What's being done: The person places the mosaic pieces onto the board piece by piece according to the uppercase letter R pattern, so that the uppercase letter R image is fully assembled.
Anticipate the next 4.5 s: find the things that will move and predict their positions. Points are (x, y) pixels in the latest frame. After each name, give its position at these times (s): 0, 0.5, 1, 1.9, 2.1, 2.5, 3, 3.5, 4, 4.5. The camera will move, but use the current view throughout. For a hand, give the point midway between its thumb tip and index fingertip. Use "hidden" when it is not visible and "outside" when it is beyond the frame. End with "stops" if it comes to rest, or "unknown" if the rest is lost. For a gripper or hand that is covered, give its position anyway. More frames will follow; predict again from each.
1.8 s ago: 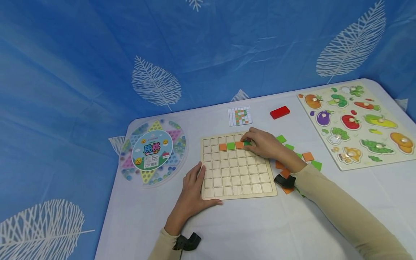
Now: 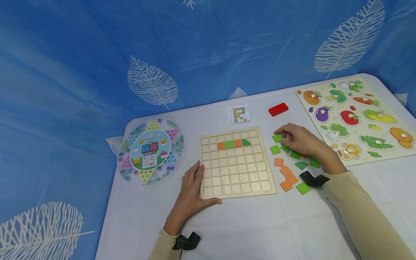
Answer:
light green square tile: (278, 138) (277, 137) (276, 138) (275, 138) (272, 138) (240, 146) (220, 153) stops
right hand: (280, 139) (280, 138) (279, 139) (278, 140) (274, 140) (243, 148) (222, 155) stops

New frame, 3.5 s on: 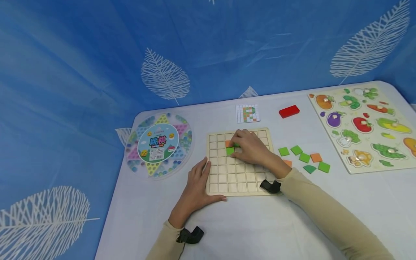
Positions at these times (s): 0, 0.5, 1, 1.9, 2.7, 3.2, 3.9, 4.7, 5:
orange square tile: (289, 163) (289, 163) (289, 163) (289, 163) (287, 164) (287, 162) (287, 159) (286, 158) (279, 159)
right hand: (231, 153) (231, 154) (231, 153) (279, 151) (285, 167) (287, 166) (287, 162) (286, 161) (278, 160)

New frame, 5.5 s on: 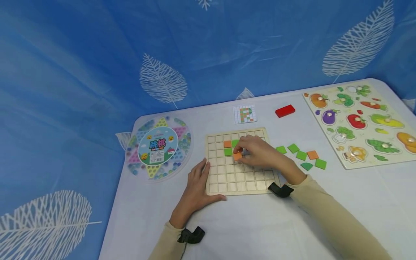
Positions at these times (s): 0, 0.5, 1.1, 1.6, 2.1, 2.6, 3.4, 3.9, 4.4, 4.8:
orange square tile: (237, 156) (228, 159) stops
right hand: (238, 158) (228, 162) (229, 162) (228, 161) (229, 162) (249, 155) (283, 152) stops

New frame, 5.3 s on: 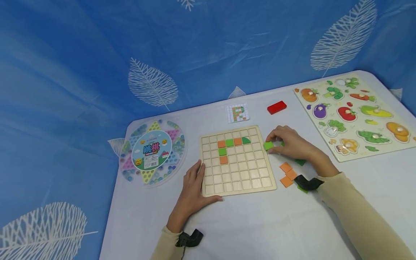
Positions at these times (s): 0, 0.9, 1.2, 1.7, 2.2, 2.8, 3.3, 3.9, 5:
light green square tile: (268, 145) (232, 158) stops
orange square tile: (285, 167) (285, 167) (285, 167) (285, 167) (285, 167) (285, 167) (285, 167) (283, 168) (279, 159)
right hand: (270, 148) (232, 162) (232, 161) (228, 160) (228, 160) (256, 151) (282, 164) stops

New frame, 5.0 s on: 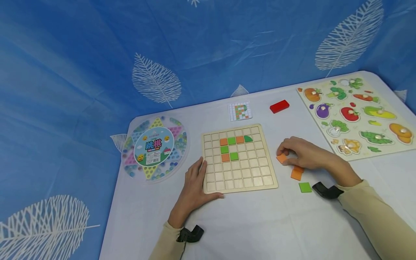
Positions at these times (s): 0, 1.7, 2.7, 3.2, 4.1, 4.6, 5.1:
orange square tile: (282, 158) (243, 154) stops
right hand: (284, 161) (243, 158) (243, 158) (247, 157) (299, 163) stops

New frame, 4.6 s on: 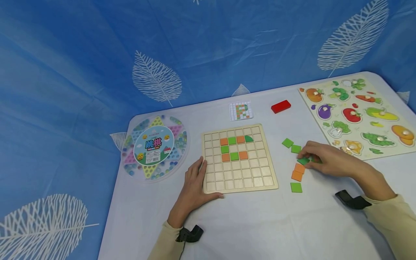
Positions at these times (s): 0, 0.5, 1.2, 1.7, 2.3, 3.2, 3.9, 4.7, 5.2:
dark green quarter-circle tile: (304, 161) (303, 161) (289, 152) (266, 149) (259, 152) (250, 156) (253, 158) (252, 154) (251, 153)
right hand: (304, 165) (303, 165) (290, 155) (266, 153) (259, 156) (254, 160) (253, 164) (252, 158) (251, 157)

